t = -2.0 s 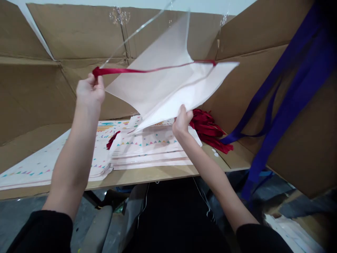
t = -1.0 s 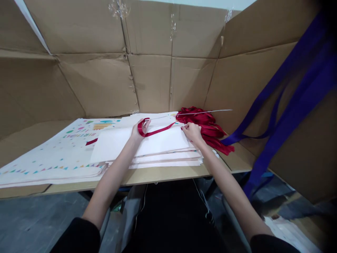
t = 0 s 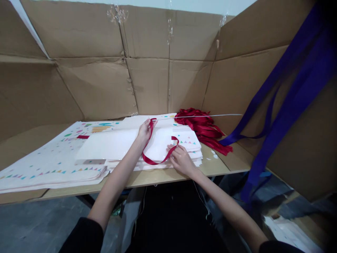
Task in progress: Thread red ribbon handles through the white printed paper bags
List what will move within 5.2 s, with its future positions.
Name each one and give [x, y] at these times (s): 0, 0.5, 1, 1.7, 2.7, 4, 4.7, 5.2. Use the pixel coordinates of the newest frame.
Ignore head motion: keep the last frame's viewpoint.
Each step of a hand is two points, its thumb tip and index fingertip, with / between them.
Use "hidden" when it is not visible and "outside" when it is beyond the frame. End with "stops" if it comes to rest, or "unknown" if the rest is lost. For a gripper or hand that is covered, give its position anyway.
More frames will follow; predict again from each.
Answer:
red ribbon: [154, 162] [163, 151] [176, 147] [177, 149] stops
thin metal threading rod: [199, 116] [198, 135] [198, 136] [216, 155] [209, 157] [209, 151] [219, 151] [211, 157]
left hand: [150, 121]/[148, 119] [167, 120]/[164, 119] [167, 123]/[167, 120] [168, 139]/[169, 132] [173, 145]/[169, 136] [173, 145]/[170, 135] [175, 143]/[171, 135] [167, 140]/[170, 136]
right hand: [172, 156]/[166, 153] [167, 124]/[169, 118] [170, 123]/[170, 122] [170, 132]/[172, 131] [166, 134]/[169, 133] [170, 134]/[172, 134] [169, 137]/[172, 136] [168, 135]/[171, 136]

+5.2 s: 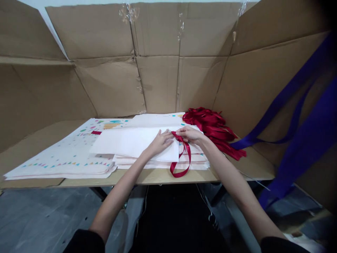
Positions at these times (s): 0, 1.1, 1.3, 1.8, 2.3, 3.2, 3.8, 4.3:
red ribbon: [185, 150] [184, 152] [184, 149] [183, 144] [183, 140] stops
thin metal threading rod: [220, 161] [224, 160] [219, 163] [211, 146] [210, 141] [210, 141] [214, 144] [217, 148]
left hand: [173, 140]/[177, 135] [178, 142]/[177, 134] [174, 139]/[177, 134] [175, 130]/[175, 130] [175, 127]/[176, 129] [174, 127]/[176, 129] [176, 128]/[176, 129] [177, 129]/[177, 128]
right hand: [175, 135]/[177, 136] [173, 136]/[178, 136] [174, 133]/[180, 133] [174, 127]/[177, 128] [175, 125]/[177, 125] stops

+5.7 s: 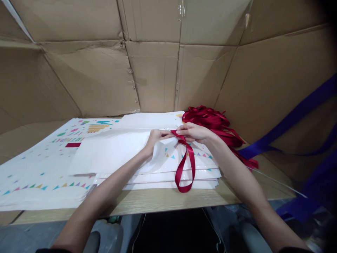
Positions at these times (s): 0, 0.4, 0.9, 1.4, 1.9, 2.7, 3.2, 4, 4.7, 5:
white paper bag: [123, 152] [124, 152] [123, 153] [123, 153] [122, 154] [122, 154] [120, 155] [116, 156] [119, 155] [120, 161]
red ribbon: [188, 154] [188, 152] [186, 154] [188, 152] [189, 155] [189, 155] [188, 156] [200, 150] [59, 147] [199, 166]
thin metal threading rod: [240, 161] [232, 167] [232, 168] [231, 168] [235, 168] [236, 170] [237, 171] [244, 148] [251, 166] [246, 162]
left hand: [175, 137]/[176, 137] [177, 140]/[177, 135] [179, 143]/[177, 138] [182, 150]/[176, 138] [186, 150]/[174, 138] [185, 150]/[172, 138] [184, 147]/[172, 140] [171, 145]/[169, 142] [170, 150]/[166, 136] [175, 147]/[169, 135]
right hand: [175, 134]/[178, 136] [175, 130]/[180, 132] [172, 134]/[176, 135] [172, 131]/[178, 132] [172, 134]/[176, 136] [172, 134]/[175, 136] [171, 139]/[174, 140] [212, 128]/[210, 128] [173, 144]/[176, 150] [175, 141]/[180, 146]

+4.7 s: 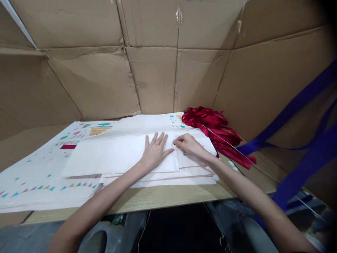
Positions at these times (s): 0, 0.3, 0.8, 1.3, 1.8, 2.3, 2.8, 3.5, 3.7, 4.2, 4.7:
white paper bag: [123, 155] [125, 161] [134, 157] [132, 157] [134, 156] [155, 153] [164, 153] [168, 152] stops
red ribbon: [68, 147] [200, 162] [208, 158] [208, 157] [208, 157] [215, 158] [101, 155] stops
thin metal threading rod: [247, 159] [242, 155] [228, 144] [225, 141] [227, 142] [223, 140] [226, 142] stops
left hand: [172, 148]/[168, 136] [176, 145]/[170, 135] [185, 141]/[177, 131] unknown
right hand: [175, 142]/[178, 148] [176, 140]/[181, 144] [185, 133]/[194, 134] [187, 130]/[190, 136] [184, 134]/[192, 137] [192, 130]/[197, 137] [171, 132]/[172, 132] [116, 168]/[117, 147] [115, 168]/[116, 148] stops

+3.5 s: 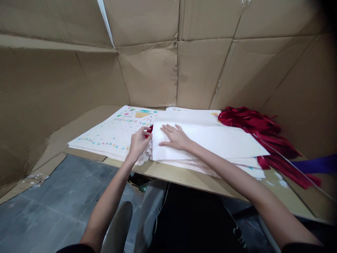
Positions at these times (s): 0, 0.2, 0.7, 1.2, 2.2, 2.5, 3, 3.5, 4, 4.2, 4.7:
left hand: [151, 136]/[152, 131] [150, 134]/[149, 128] [150, 130]/[151, 128] [154, 130]/[152, 129] [159, 135]/[154, 130] [159, 135]/[153, 130] [160, 134]/[154, 129] stops
right hand: [159, 144]/[160, 129] [158, 144]/[159, 129] [158, 143]/[159, 129] [158, 142]/[159, 130] [163, 137]/[161, 129] [163, 136]/[161, 129] [162, 136]/[161, 129] [163, 135]/[161, 128] stops

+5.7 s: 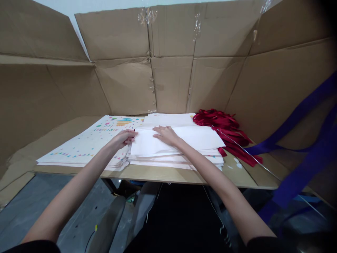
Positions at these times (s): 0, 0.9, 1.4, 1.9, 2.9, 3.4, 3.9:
white paper bag: [176, 140] [171, 140] [167, 138] [167, 140] [165, 143] [165, 140] [174, 141]
red ribbon: [133, 134] [221, 152] [220, 152] [215, 146] [219, 147] stops
thin metal threading rod: [240, 147] [240, 147] [231, 137] [227, 133] [206, 104] [108, 88] [22, 75]
left hand: [140, 135]/[135, 133] [140, 134]/[134, 134] [138, 129]/[135, 129] [131, 131]/[130, 131] [200, 99]/[203, 102] unknown
right hand: [154, 135]/[152, 130] [168, 133]/[167, 127] [232, 139]/[230, 139] [228, 137]/[228, 138] [201, 108]/[201, 111] [152, 119]/[149, 123] [132, 139]/[135, 129]

